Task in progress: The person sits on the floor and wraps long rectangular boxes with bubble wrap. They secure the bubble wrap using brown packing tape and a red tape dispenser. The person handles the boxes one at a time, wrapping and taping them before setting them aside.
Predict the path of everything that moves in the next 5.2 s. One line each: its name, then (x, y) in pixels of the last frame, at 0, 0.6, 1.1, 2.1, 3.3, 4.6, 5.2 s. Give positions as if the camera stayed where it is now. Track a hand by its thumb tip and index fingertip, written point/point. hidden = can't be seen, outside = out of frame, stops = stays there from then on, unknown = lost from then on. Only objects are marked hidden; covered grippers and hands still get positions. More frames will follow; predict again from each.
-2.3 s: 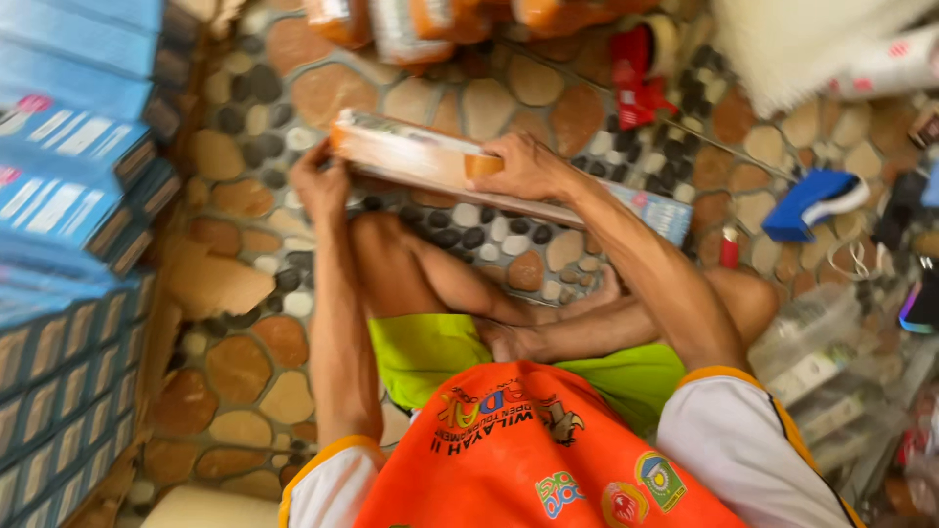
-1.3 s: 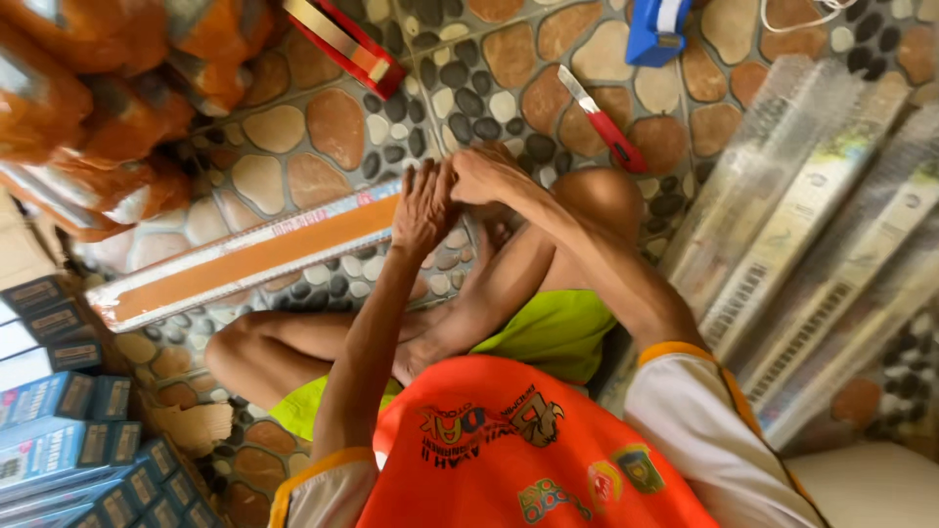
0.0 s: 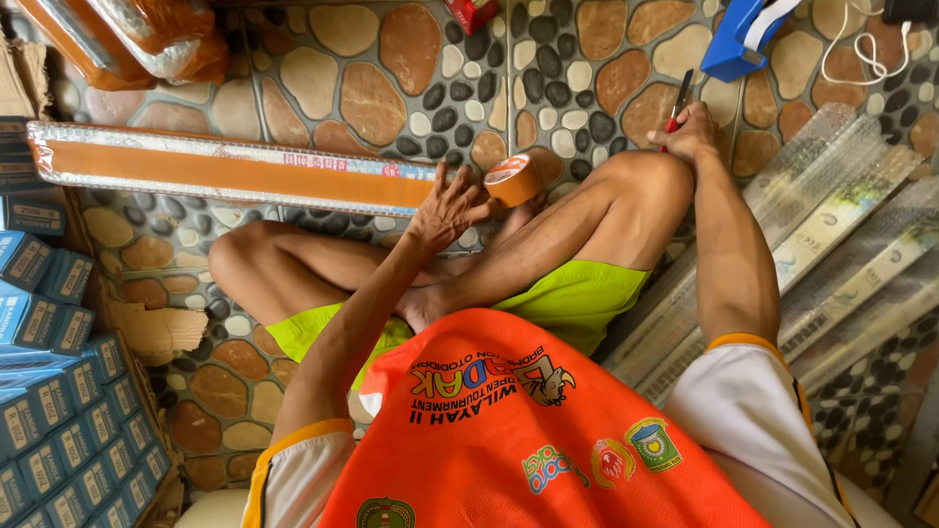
long bubble-wrapped box: (249, 172) (220, 172) (206, 152) (220, 170) (57, 193) hidden hidden
long bubble-wrapped box: (804, 252) (804, 252) (804, 252) (804, 252) (804, 252) (779, 285) (838, 247)
red utility knife: (675, 114) (546, 247) (504, 243) (562, 100) (548, 96) stops
left hand: (476, 203)/(492, 201) (439, 187)/(452, 170) (440, 184)/(455, 170) (444, 192)/(446, 173) (225, 275)/(202, 255) (393, 165)/(376, 147) (427, 172)/(425, 148)
right hand: (650, 136)/(680, 119) (529, 228)/(513, 187) (472, 210)/(472, 193) (535, 96)/(554, 59) (418, 288)/(425, 262) (757, 265)/(811, 285) (742, 278)/(833, 258)

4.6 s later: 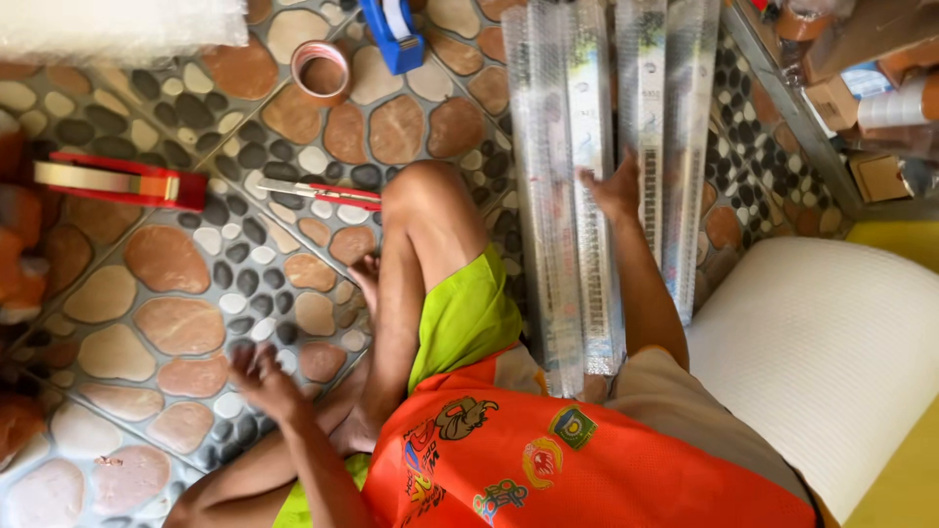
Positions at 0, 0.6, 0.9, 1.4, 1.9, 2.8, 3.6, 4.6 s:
long bubble-wrapped box: (591, 179) (557, 158) (280, 409) outside outside outside outside (102, 481)
left hand: (257, 346)/(232, 346) (275, 339)/(256, 325) (204, 414)/(179, 379) outside outside outside outside outside
right hand: (577, 167)/(627, 144) (553, 208)/(596, 138) (399, 315)/(333, 242) (244, 404)/(141, 432) outside outside outside (244, 155)/(254, 146)

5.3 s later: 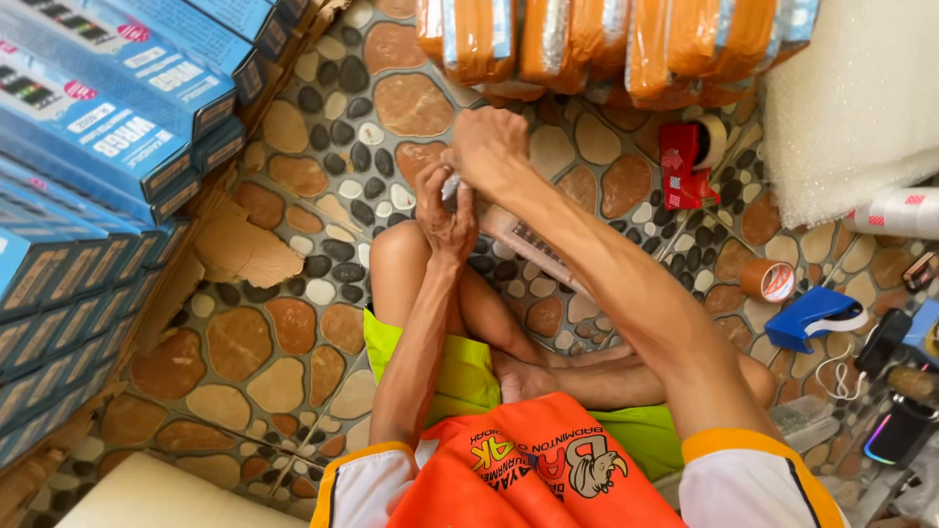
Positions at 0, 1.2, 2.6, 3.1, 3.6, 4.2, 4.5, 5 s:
long bubble-wrapped box: (540, 249) (560, 248) (576, 264) (576, 258) (634, 276) (659, 271) stops
left hand: (460, 179)/(450, 166) (432, 178)/(410, 165) (451, 191)/(440, 178) (480, 187)/(456, 154) (504, 223)/(524, 156) (533, 211)/(522, 191) (527, 215)/(518, 196) (516, 222)/(518, 199)
right hand: (448, 156)/(473, 144) (710, 214)/(709, 223) (454, 189)/(491, 135) (548, 293)/(582, 217) (567, 274)/(591, 229) (696, 190)/(699, 187) (707, 211)/(704, 211) (699, 217)/(704, 219)

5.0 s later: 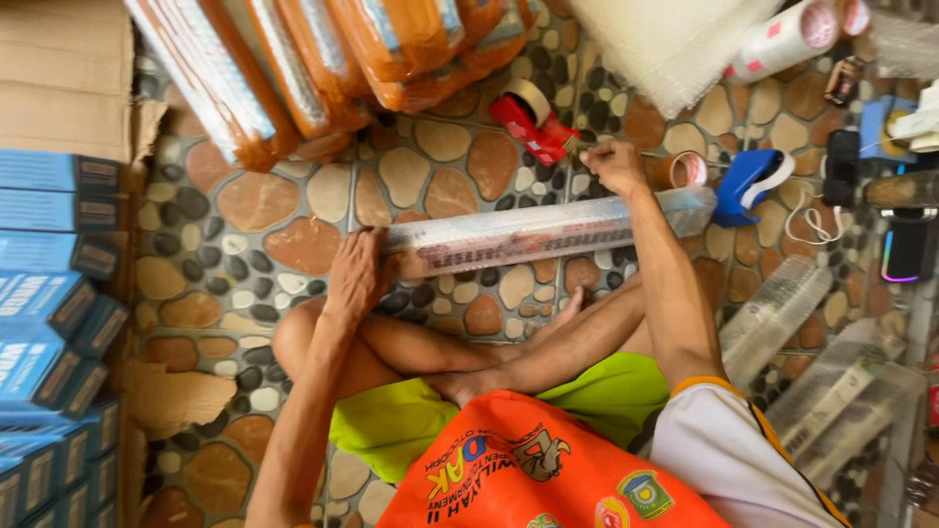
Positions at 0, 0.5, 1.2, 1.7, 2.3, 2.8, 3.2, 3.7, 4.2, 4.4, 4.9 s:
long bubble-wrapped box: (540, 232) (537, 240) (546, 239) (520, 234) (557, 227) (602, 240) (556, 247) (518, 247) (470, 231) (468, 224) (483, 230)
left hand: (397, 254)/(384, 235) (397, 265)/(391, 252) (394, 279)/(394, 248) (385, 234)/(388, 204) (578, 241)/(567, 177) (694, 228)/(703, 189) (656, 215)/(652, 196) (608, 202)/(603, 198) (570, 204)/(569, 188) (568, 198)/(559, 192) (573, 199)/(569, 193)
right hand: (579, 154)/(588, 152) (586, 163)/(595, 172) (440, 272)/(450, 243) (640, 228)/(646, 232) (631, 206)/(634, 222) (670, 239)/(670, 224) (646, 223)/(641, 223) (624, 230)/(609, 209) (609, 170)/(587, 169) (562, 138)/(564, 129) (570, 160)/(580, 164)

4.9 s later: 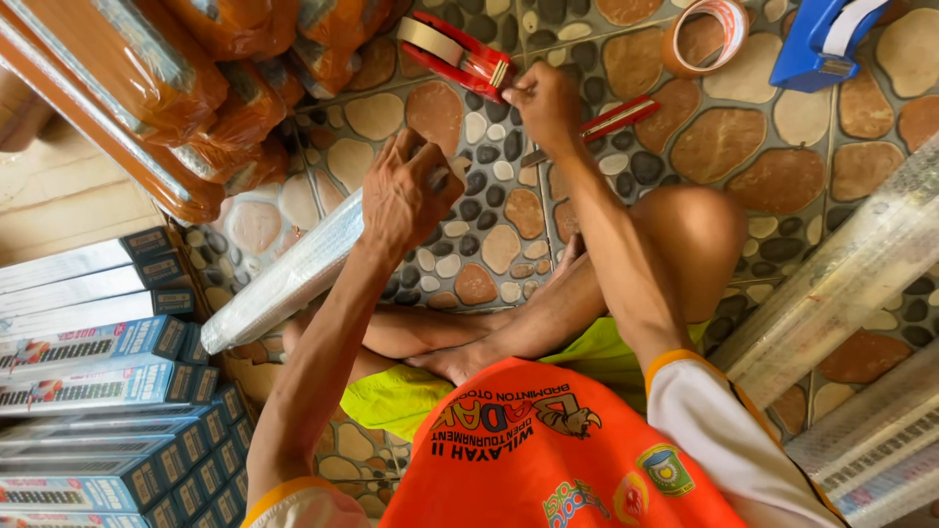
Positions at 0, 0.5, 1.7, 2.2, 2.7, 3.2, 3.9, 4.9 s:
long bubble-wrapped box: (323, 257) (332, 266) (324, 252) (317, 266) (328, 254) (335, 249) (370, 227) (384, 223)
brown packing tape roll: (706, 37) (706, 37) (706, 37) (706, 37) (706, 37) (706, 37) (706, 37) (464, 264)
red utility knife: (609, 123) (609, 123) (609, 123) (609, 123) (609, 123) (609, 123) (764, 154) (708, 253)
left hand: (452, 172)/(439, 170) (459, 192)/(445, 194) (420, 188)/(414, 153) (422, 193)/(401, 154) (469, 214)/(445, 133) (400, 242)/(368, 210) (450, 210)/(421, 165) (480, 325)/(466, 309)
right hand: (510, 87)/(524, 88) (462, 159)/(472, 182) (516, 93)/(536, 99) (412, 177)/(441, 200) (488, 158)/(477, 162) (488, 113)/(518, 51) (698, 138)/(712, 122) (496, 307)/(481, 291)

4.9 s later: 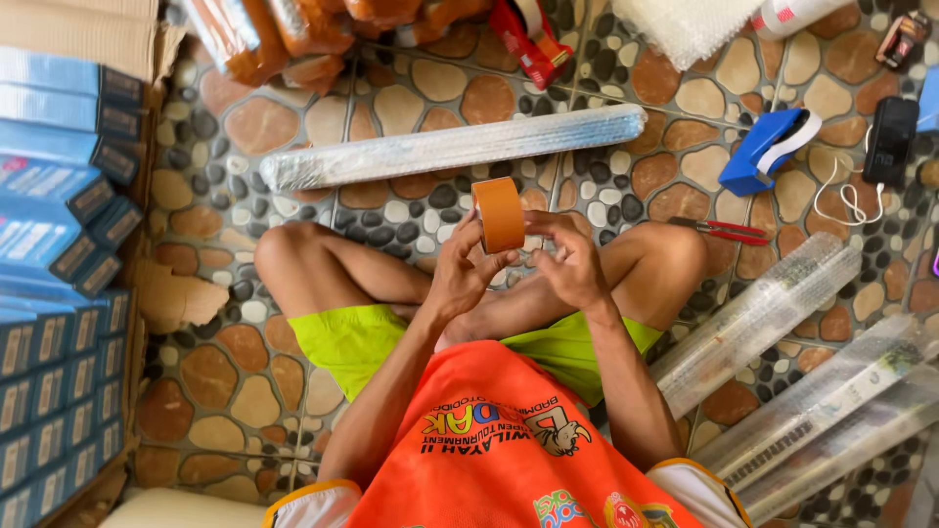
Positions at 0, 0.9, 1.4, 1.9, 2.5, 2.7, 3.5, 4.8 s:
brown packing tape roll: (499, 214) (474, 246) (474, 245) (474, 244) (472, 248) (472, 247) (467, 252) (187, 190)
left hand: (521, 253)/(512, 237) (496, 284)/(471, 286) (496, 283)/(475, 285) (498, 284)/(473, 287) (500, 287)/(473, 294) (501, 287)/(477, 294) (494, 290)/(468, 294) (217, 205)/(188, 188)
right hand: (534, 246)/(525, 229) (484, 265)/(494, 229) (493, 264)/(501, 221) (493, 264)/(507, 226) (494, 271)/(509, 233) (504, 264)/(522, 233) (513, 274)/(511, 243) (669, 121)/(692, 125)

